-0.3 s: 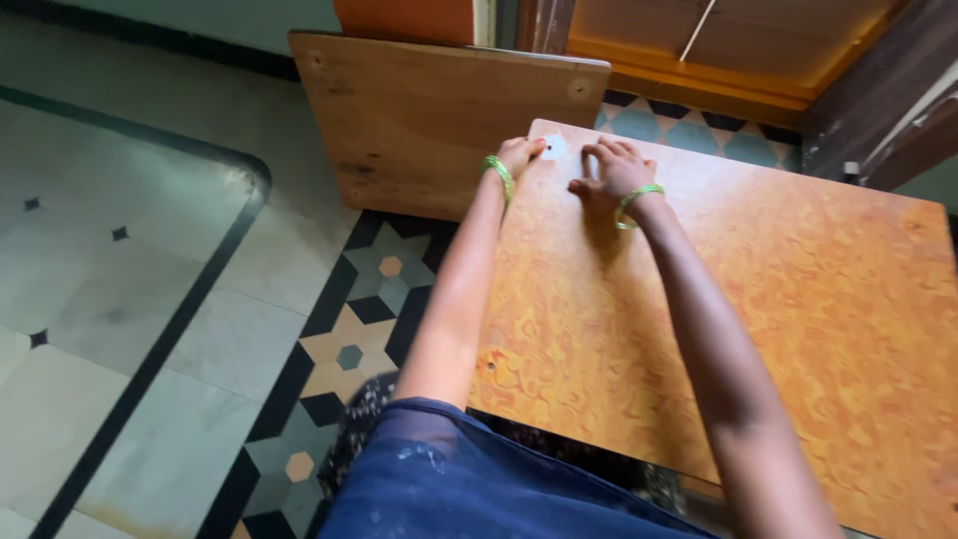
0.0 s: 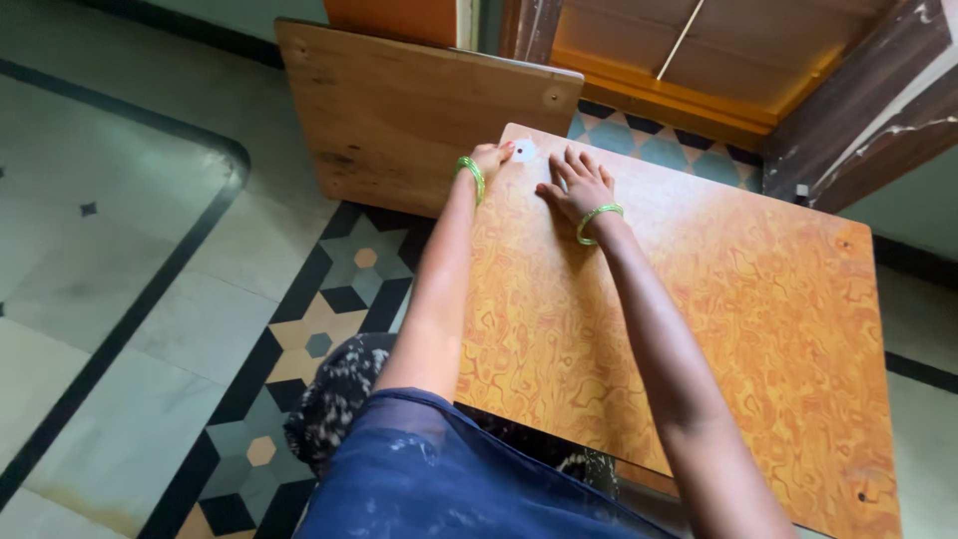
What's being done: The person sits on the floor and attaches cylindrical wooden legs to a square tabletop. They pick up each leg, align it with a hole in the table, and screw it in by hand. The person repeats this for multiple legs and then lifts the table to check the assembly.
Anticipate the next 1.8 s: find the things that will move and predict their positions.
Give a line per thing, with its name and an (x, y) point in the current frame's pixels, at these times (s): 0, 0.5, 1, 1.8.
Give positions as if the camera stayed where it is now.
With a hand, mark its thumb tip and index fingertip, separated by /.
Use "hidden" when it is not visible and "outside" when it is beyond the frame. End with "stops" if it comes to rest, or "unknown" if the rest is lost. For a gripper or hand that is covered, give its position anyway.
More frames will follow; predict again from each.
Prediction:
orange wood-patterned tabletop: (677, 322) (652, 307) (661, 325) (660, 313)
left hand: (517, 139)/(518, 149) (514, 138)/(515, 141) (517, 128)/(538, 145) (525, 135)/(531, 152)
right hand: (537, 190)/(553, 156) (533, 177)/(550, 145) (538, 141)/(561, 129) (530, 137)/(562, 132)

